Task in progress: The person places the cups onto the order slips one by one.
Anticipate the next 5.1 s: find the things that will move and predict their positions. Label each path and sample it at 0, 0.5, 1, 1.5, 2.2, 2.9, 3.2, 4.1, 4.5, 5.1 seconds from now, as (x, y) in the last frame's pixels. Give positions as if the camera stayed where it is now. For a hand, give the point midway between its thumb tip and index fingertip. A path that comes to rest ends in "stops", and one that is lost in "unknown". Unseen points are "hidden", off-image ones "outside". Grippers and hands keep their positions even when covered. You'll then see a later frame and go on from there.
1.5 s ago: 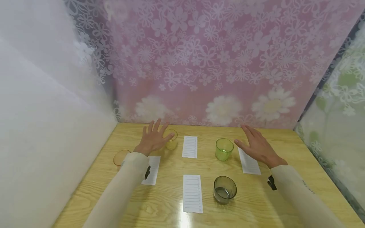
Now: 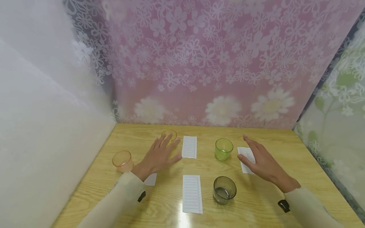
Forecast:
smoky gray glass cup: (225, 190) (225, 190) (225, 190) (225, 190) (225, 190) (225, 188) (224, 188) (215, 187) (210, 188) (208, 189)
white paper order slip: (192, 194) (192, 194) (192, 194) (192, 194) (192, 194) (193, 192) (195, 192) (201, 194) (205, 195) (206, 198)
left hand: (184, 147) (188, 158) (190, 172) (189, 181) (190, 188) (190, 189) unknown
right hand: (244, 145) (242, 152) (239, 160) (234, 168) (227, 182) (226, 186) (225, 186) (217, 185) (212, 186) (209, 187)

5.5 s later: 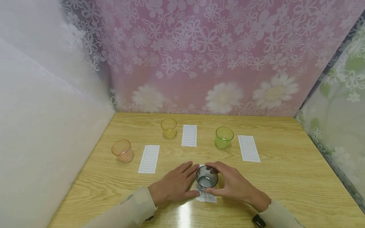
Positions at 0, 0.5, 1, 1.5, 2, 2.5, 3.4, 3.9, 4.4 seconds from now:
left hand: (203, 180) (202, 178) (192, 167) (184, 145) (179, 134) (175, 127) (173, 124) stops
right hand: (209, 176) (212, 168) (213, 153) (206, 141) (202, 134) (200, 132) (198, 135) stops

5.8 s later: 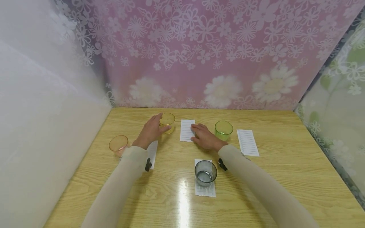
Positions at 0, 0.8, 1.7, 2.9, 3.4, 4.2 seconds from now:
yellow glass cup: (167, 123) (174, 119) (181, 122) stops
left hand: (171, 120) (177, 117) (183, 119) (185, 118) (176, 118) (159, 117)
right hand: (195, 132) (191, 131) (190, 132) (192, 127) (194, 123) (186, 115)

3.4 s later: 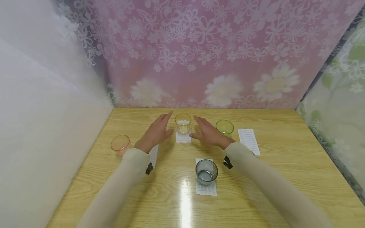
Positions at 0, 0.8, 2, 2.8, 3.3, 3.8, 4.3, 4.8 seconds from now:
left hand: (177, 120) (160, 119) (141, 127) (136, 130) (135, 134) (134, 137) (132, 140) (131, 140)
right hand: (196, 124) (187, 117) (159, 136) (152, 149) (154, 152) (155, 155) (157, 153) (159, 155)

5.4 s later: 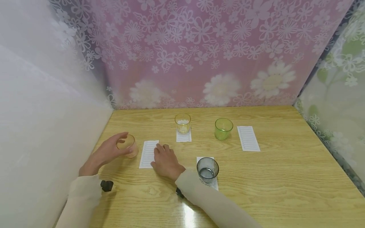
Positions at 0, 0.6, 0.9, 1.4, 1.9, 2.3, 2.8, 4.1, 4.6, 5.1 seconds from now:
pinkish orange glass cup: (127, 146) (134, 144) (136, 144) (139, 145) (141, 146) (141, 146) stops
left hand: (135, 140) (142, 138) (145, 139) (148, 140) (149, 141) (150, 141) (150, 138) (162, 126) (181, 122) (199, 119)
right hand: (158, 156) (157, 155) (156, 156) (154, 156) (153, 157) (153, 157) (154, 154) (171, 132) (191, 124) (211, 119)

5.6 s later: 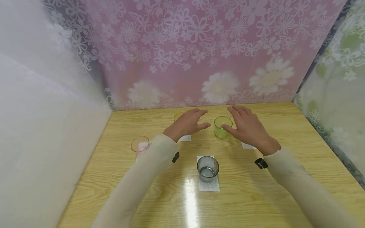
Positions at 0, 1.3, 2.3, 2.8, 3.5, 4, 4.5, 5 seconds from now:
green glass cup: (222, 127) (222, 127) (223, 127) (223, 127) (227, 127) (229, 127) (233, 129) (235, 131)
white paper order slip: (248, 146) (248, 146) (248, 146) (245, 135) (245, 136) (244, 137) (241, 139) (239, 141)
left hand: (212, 118) (227, 121) stops
right hand: (229, 117) (255, 129) (258, 134) (257, 136) (253, 136) (251, 136) (248, 137) (247, 138)

